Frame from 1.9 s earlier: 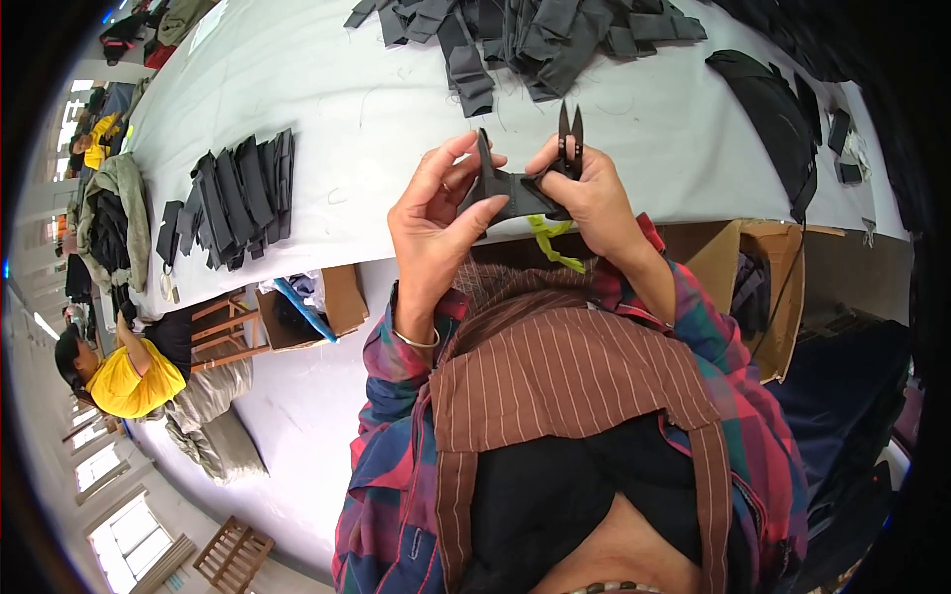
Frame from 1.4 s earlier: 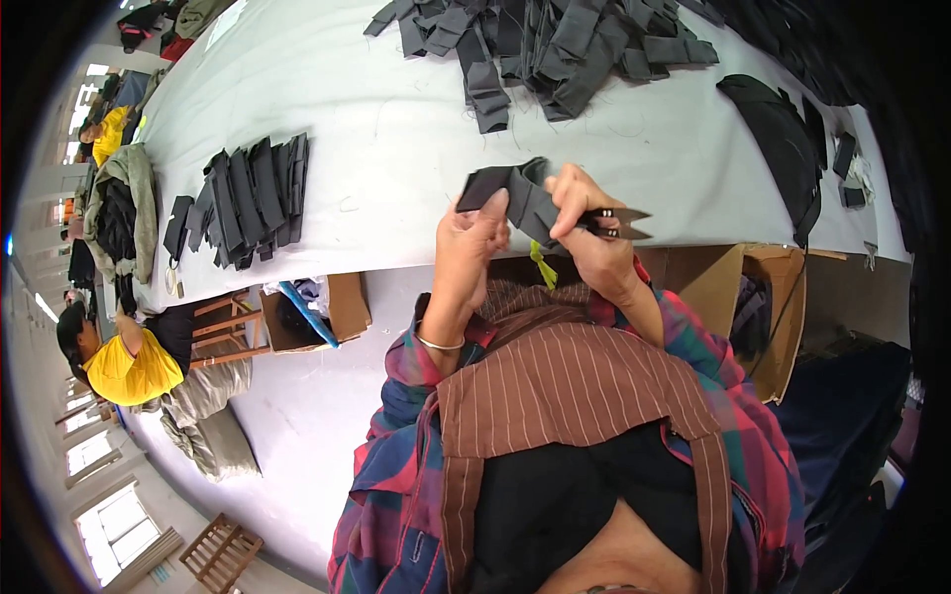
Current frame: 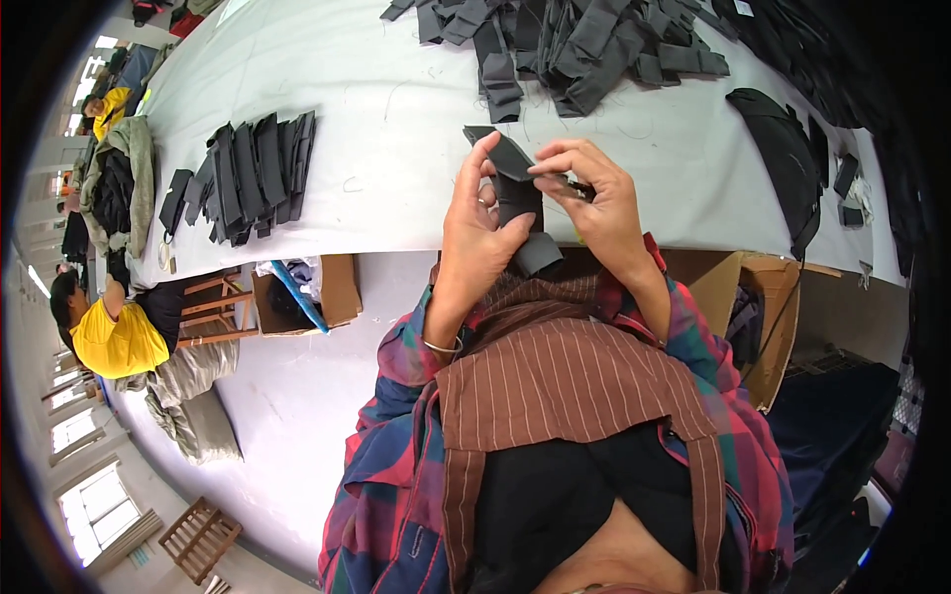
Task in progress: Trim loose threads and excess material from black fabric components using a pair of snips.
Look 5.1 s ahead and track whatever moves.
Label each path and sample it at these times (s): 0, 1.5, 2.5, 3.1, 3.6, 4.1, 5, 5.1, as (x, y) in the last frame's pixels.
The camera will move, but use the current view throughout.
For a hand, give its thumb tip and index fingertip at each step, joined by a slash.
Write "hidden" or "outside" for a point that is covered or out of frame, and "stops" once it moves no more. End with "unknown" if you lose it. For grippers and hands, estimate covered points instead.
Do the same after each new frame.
black thread snips with green ribbon: (571, 186) (517, 177) (492, 175) (591, 149) (568, 222) (556, 236) (552, 193) (551, 192)
black fabric strip: (517, 199) (478, 171) (462, 208) (513, 198) (495, 153) (477, 149) (453, 162) (455, 161)
left hand: (535, 218)/(499, 137) (470, 178)/(465, 174) (444, 202)/(446, 195) (498, 204)/(497, 198) (496, 187)/(475, 163) (431, 152)/(446, 130) (459, 192)/(429, 145) (465, 195)/(426, 146)
right hand: (535, 182)/(537, 157) (509, 183)/(489, 157) (499, 182)/(475, 162) (558, 159)/(555, 136) (558, 203)/(535, 189) (554, 226)/(533, 215) (545, 204)/(539, 181) (537, 201)/(536, 179)

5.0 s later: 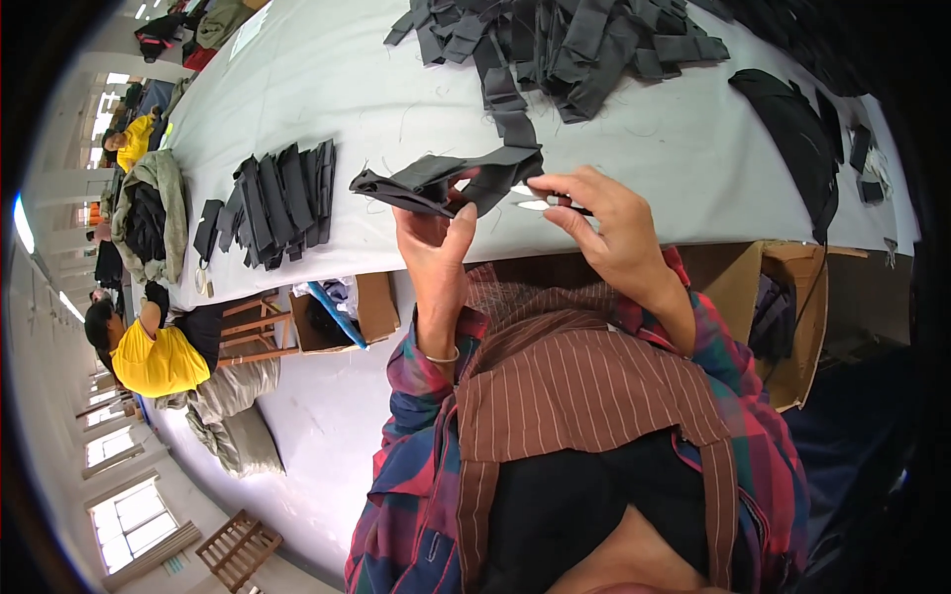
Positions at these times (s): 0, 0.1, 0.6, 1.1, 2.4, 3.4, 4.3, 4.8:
black thread snips with green ribbon: (557, 199) (556, 199) (533, 186) (527, 184) (540, 174) (567, 153) (570, 181) (558, 212)
black fabric strip: (461, 178) (463, 177) (467, 176) (483, 180) (507, 218) (518, 233) (539, 222) (513, 235)
left hand: (469, 206)/(437, 164) (475, 209)/(434, 166) (497, 214)/(444, 169) (514, 213)/(468, 168) (502, 202)/(473, 163) (525, 213)/(506, 185) (536, 230)/(531, 192) (508, 204)/(527, 199)
right hand: (552, 211)/(543, 189) (543, 208)/(540, 187) (536, 194)/(532, 178) (538, 196)/(531, 186) (555, 179)/(538, 161) (553, 166)/(545, 140) (566, 187)/(563, 174) (544, 210)/(546, 206)

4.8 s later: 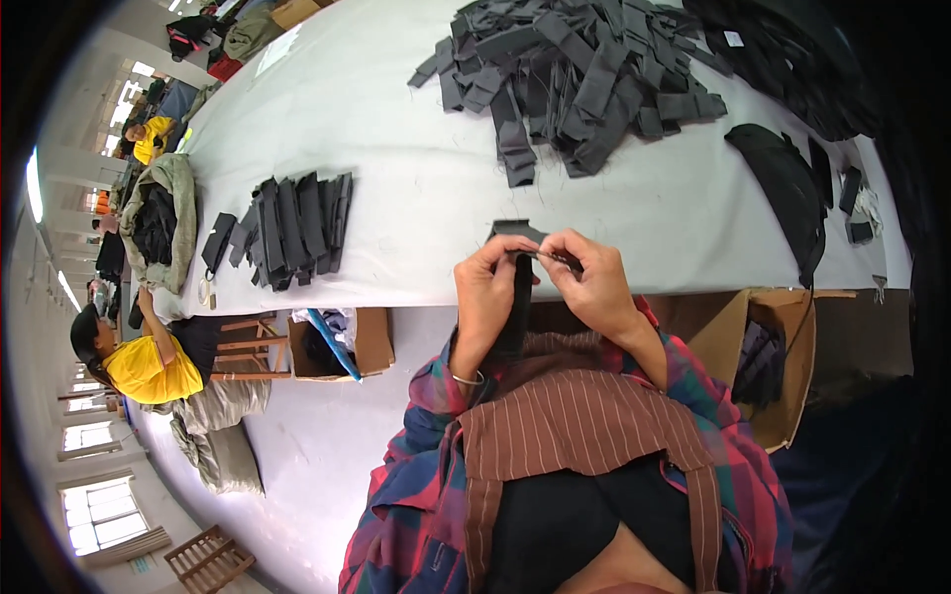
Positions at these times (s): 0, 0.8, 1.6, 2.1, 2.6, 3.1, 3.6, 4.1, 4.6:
black thread snips with green ribbon: (559, 258) (569, 257) (578, 232) (576, 250) (568, 274) (570, 273) (573, 250) (603, 202) (606, 205)
black fabric strip: (516, 278) (511, 267) (517, 271) (516, 270) (518, 268) (523, 263) (532, 269) (555, 241) (553, 251)
left hand: (513, 249)/(531, 245) (506, 242)/(518, 244) (528, 252)/(519, 253) (528, 265)/(516, 245) (509, 270)/(515, 261) (528, 258)/(519, 261) (521, 271)/(522, 263) (531, 281)/(545, 252) (548, 282)/(535, 257)
right hand: (546, 257)/(548, 253) (559, 264)/(561, 251) (556, 245)/(550, 226) (572, 260)/(562, 244) (564, 280)/(557, 268) (562, 280)/(560, 272) (571, 257)/(549, 236) (582, 213)/(582, 217) (583, 212)/(594, 225)

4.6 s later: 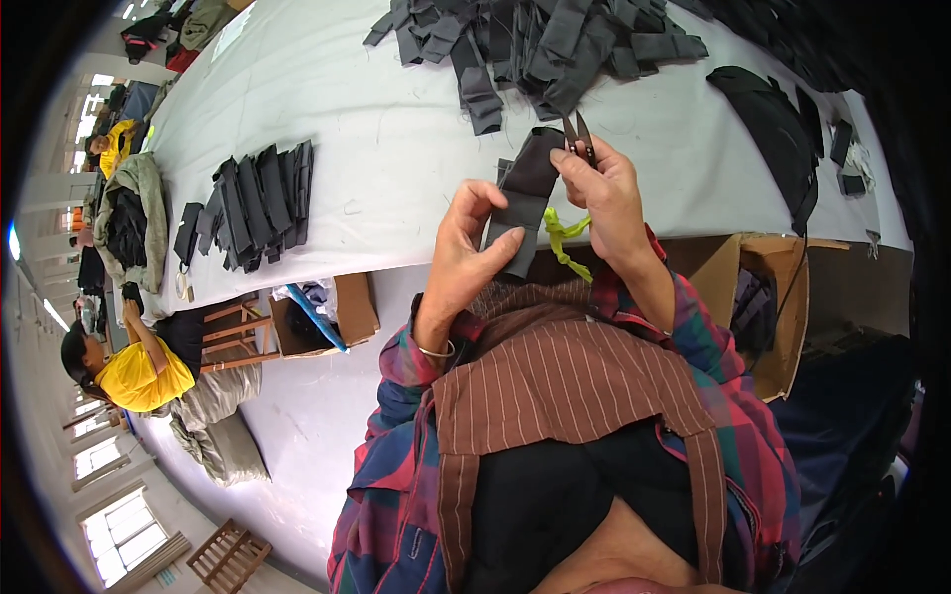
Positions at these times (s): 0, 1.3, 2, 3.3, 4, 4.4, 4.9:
black thread snips with green ribbon: (580, 147) (576, 128) (563, 163) (553, 195) (541, 196) (535, 193) (529, 194)
black fabric strip: (525, 199) (504, 166) (500, 188) (483, 199) (476, 198) (475, 196) (483, 200)
left hand: (522, 233)/(505, 207) (507, 225)/(498, 213) (490, 203)/(499, 198) (462, 201)/(475, 196) (469, 207)/(480, 201) (468, 205)/(479, 199) (471, 207)/(482, 194)
right hand: (555, 156)/(568, 169) (548, 138)/(563, 148) (539, 181)/(532, 139) (533, 201)/(527, 190) stops

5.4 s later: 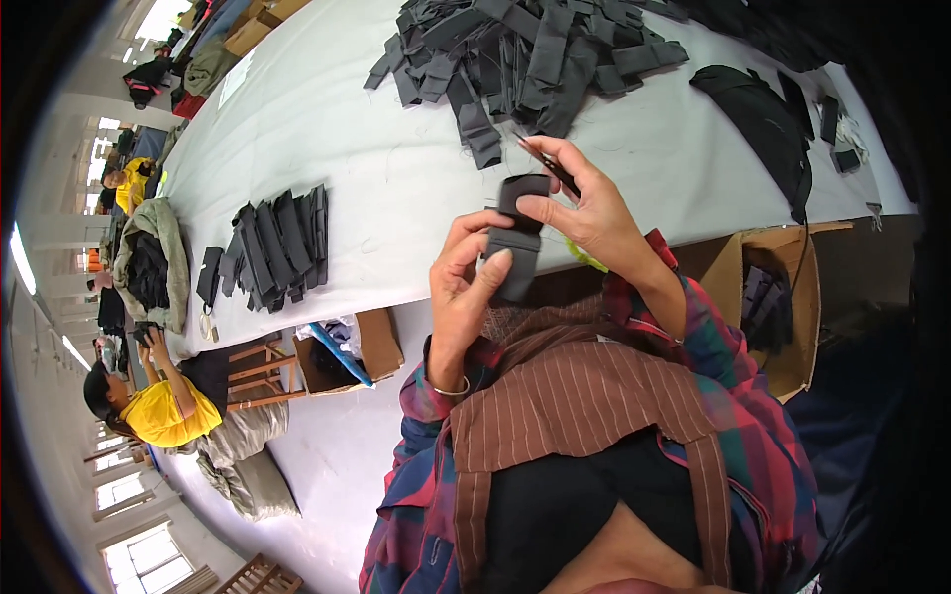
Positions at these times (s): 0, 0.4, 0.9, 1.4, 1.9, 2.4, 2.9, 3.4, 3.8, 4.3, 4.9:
black thread snips with green ribbon: (551, 166) (548, 169) (547, 206) (570, 169) (551, 245) (551, 247) (538, 210) (534, 208) (520, 218) (555, 187) (530, 235)
black fabric strip: (516, 235) (478, 248) (515, 251) (521, 228) (511, 255) (508, 252) (506, 248) (501, 249) (506, 254) (492, 238) (458, 215)
left hand: (514, 262)/(519, 256) (472, 254)/(481, 245) (509, 259)/(512, 255) (504, 265)/(491, 252) (496, 233)/(508, 235) (489, 229)/(500, 238) (480, 229)/(491, 236) (475, 228)/(486, 236) (484, 230)/(496, 244) (491, 246)/(484, 241) (480, 251)/(455, 249)
right hand: (524, 200)/(528, 147) (551, 181)/(543, 147) (519, 213)/(523, 181) (537, 180)/(541, 186) (533, 240)/(519, 225) (542, 246)/(515, 233) (533, 220)/(534, 202) (534, 215)/(533, 200) (526, 220)/(515, 206) (549, 193)/(537, 180) (537, 240)/(524, 226)

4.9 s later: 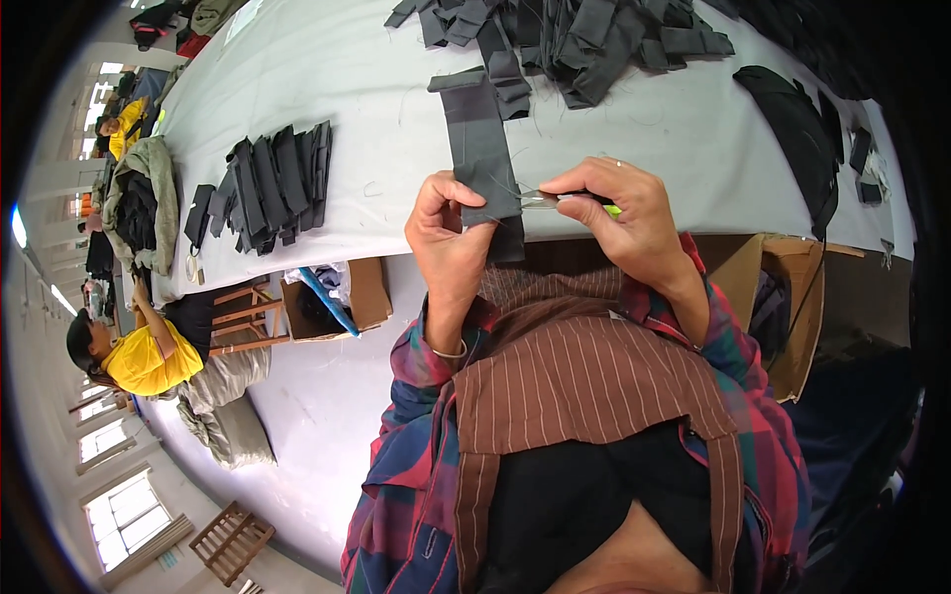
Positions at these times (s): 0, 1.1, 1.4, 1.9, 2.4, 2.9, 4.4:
black thread snips with green ribbon: (560, 199) (568, 171) (566, 218) (552, 227) (566, 169) (553, 183) (572, 194)
black fabric strip: (483, 166) (504, 169) (498, 172) (500, 165) (511, 167) (522, 165) (519, 190)
left hand: (501, 209)/(475, 202) (512, 212)/(496, 207) (491, 189)/(467, 176) (484, 188)/(491, 162) (520, 204)/(507, 178) (537, 210)/(531, 187) (519, 182)/(505, 169)
right hand: (567, 206)/(555, 189) (550, 184)/(545, 166) (539, 228)/(539, 217) (533, 233)/(533, 220) (560, 178)/(559, 162) (551, 193)/(549, 174) (551, 199)/(545, 186)

